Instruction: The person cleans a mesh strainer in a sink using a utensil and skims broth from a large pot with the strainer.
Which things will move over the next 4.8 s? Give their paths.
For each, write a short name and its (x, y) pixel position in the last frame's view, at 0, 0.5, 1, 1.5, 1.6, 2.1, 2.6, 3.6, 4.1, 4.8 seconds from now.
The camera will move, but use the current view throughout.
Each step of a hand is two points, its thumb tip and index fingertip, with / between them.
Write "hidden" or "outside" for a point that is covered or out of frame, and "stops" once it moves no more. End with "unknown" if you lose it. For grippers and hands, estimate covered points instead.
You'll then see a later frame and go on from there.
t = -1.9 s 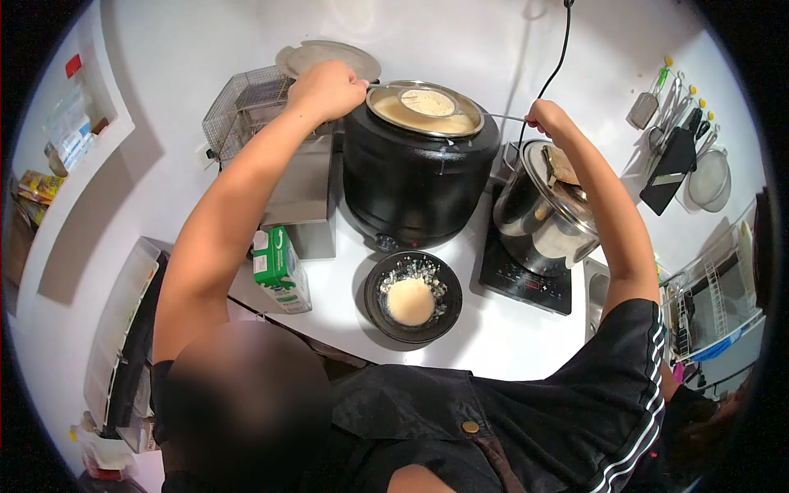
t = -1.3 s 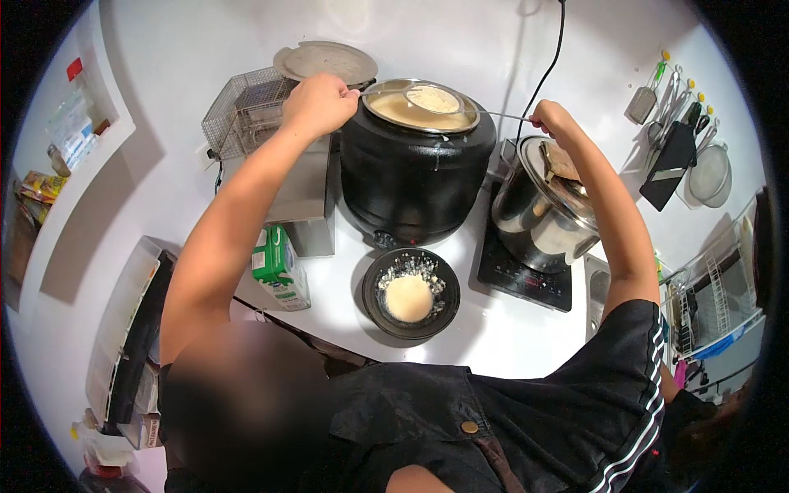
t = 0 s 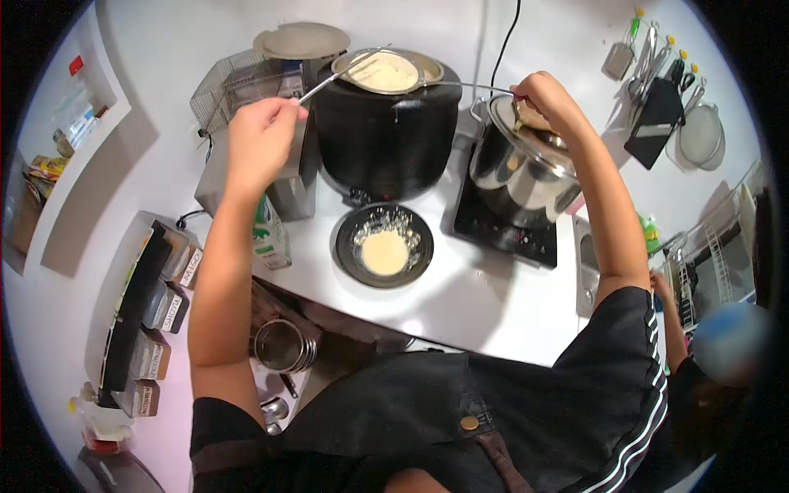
round metal mesh skimmer: (383, 71) (378, 230) (388, 242) (397, 253) (398, 253) (414, 220) (398, 220) (414, 226) (416, 230) (421, 234)
long thin metal utensil: (335, 76) (327, 289) (332, 298) (350, 286) (355, 285) (352, 282) (340, 286) (354, 284) (358, 287) (361, 289)
left hand: (294, 106)/(298, 118) (305, 317)/(309, 317) (309, 334)/(313, 331) (329, 319)/(333, 320) (335, 321)/(337, 319) (333, 324)/(339, 325) (324, 329)/(330, 329) (335, 326)/(340, 327) stops
right hand: (517, 91)/(526, 101) (469, 280)/(472, 286) (431, 316)/(430, 319) (437, 339)/(428, 323) (438, 336)/(431, 320) (444, 328)/(437, 310) (436, 324)/(428, 308) (442, 325)/(438, 313) (443, 328)/(439, 316) (447, 330)/(441, 316)

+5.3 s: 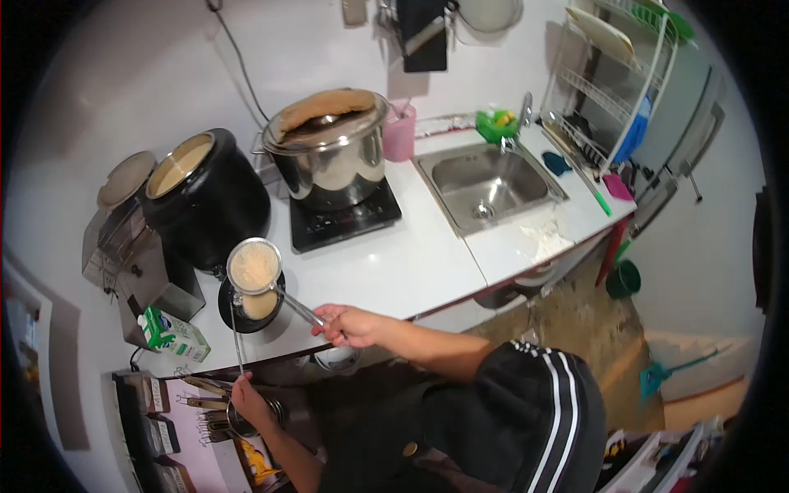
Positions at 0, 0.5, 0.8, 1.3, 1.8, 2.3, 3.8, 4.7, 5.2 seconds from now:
round metal mesh skimmer: (254, 265) (490, 147) (506, 161) (515, 160) (515, 154) (504, 184) (505, 142) (504, 173) (518, 152)
long thin metal utensil: (237, 339) (316, 278) (421, 237) (472, 197) (490, 188) hidden (500, 191) hidden hidden
left hand: (240, 377)/(248, 375) (307, 324)/(316, 324) (419, 270)/(424, 273) (467, 222)/(472, 228) (477, 198)/(473, 202) stops
right hand: (326, 331)/(313, 317) (518, 229)/(516, 217) (543, 202)/(540, 198) (549, 200)/(544, 196) (548, 190)/(542, 180) (534, 206)/(526, 199) (541, 185)/(534, 178) (537, 209)/(531, 199) (550, 204)/(541, 197)

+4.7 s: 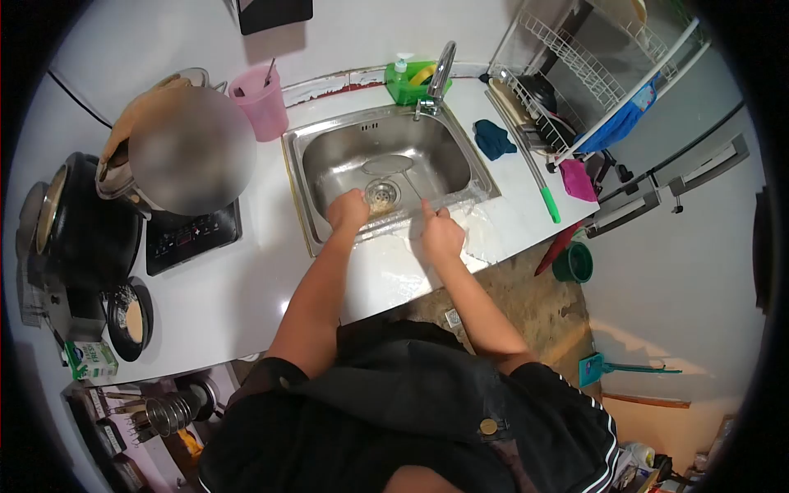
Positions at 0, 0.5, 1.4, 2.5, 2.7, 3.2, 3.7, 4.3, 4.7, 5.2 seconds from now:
round metal mesh skimmer: (388, 165) (410, 137) (387, 89) hidden (23, 229) (37, 228) (45, 222) (55, 213) (57, 215) (51, 225)
long thin metal utensil: hidden hidden (322, 188) (73, 313) (74, 308) (76, 323) (74, 332) (72, 335) (70, 337) (71, 330)
left hand: (361, 199)/(361, 194) (360, 197)/(359, 196) (305, 232)/(313, 241) (85, 355)/(94, 358) (85, 356)/(93, 360) (81, 360)/(90, 366) (82, 371)/(91, 375) unknown
right hand: (433, 221)/(428, 204) (450, 222)/(438, 208) (442, 194)/(428, 179) unknown

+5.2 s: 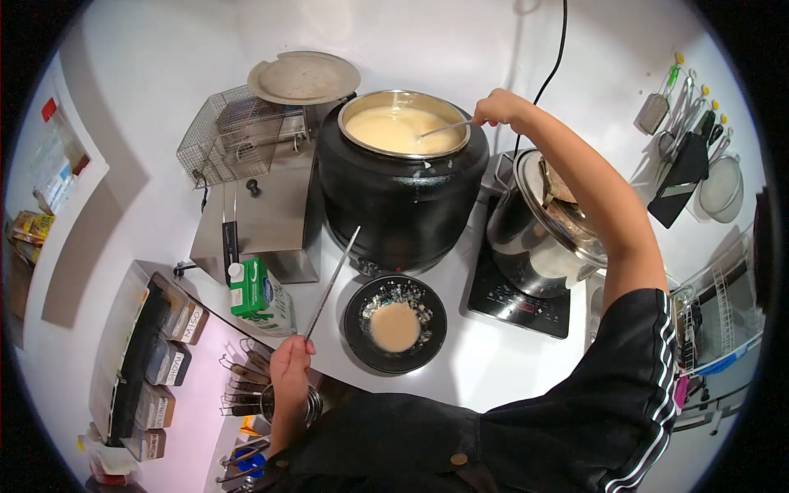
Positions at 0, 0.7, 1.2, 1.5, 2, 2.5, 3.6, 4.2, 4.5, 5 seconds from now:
round metal mesh skimmer: (394, 138) (379, 131) (379, 128) (389, 126) (391, 119) (389, 121) (398, 120) (402, 117) stops
long thin metal utensil: (333, 281) (336, 282) (332, 280) (315, 221) (351, 121) (362, 119) (374, 122) (361, 118) (364, 124) (374, 118)
left hand: (298, 339)/(310, 353) (300, 338)/(313, 352) (298, 339)/(310, 352) (255, 295)/(262, 304) (312, 118)/(301, 125) (328, 112)/(317, 118) (331, 117)/(322, 123) (323, 111)/(314, 118) (322, 120)/(313, 126) (333, 112)/(322, 119)
right hand: (476, 121)/(482, 122) (478, 124)/(487, 128) (476, 126)/(487, 129) (485, 125)/(494, 129) (490, 119)/(502, 124) (486, 122)/(496, 126) (495, 125)/(504, 130) (497, 122)/(505, 128) stops

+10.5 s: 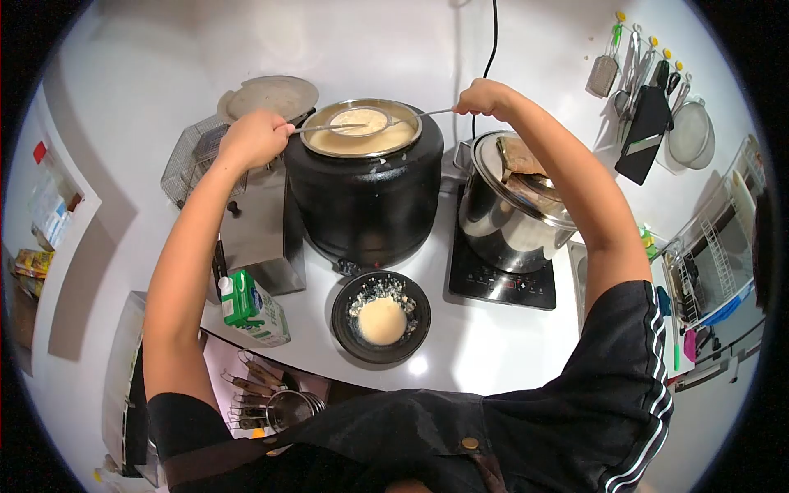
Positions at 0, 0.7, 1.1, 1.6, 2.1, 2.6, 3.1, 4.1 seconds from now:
left hand: (285, 124)/(274, 137) (287, 136)/(279, 143) (287, 130)/(281, 135) (294, 116)/(287, 122) (292, 118)/(284, 123) (289, 121)/(279, 128) (283, 125)/(276, 131) (276, 125)/(271, 135)

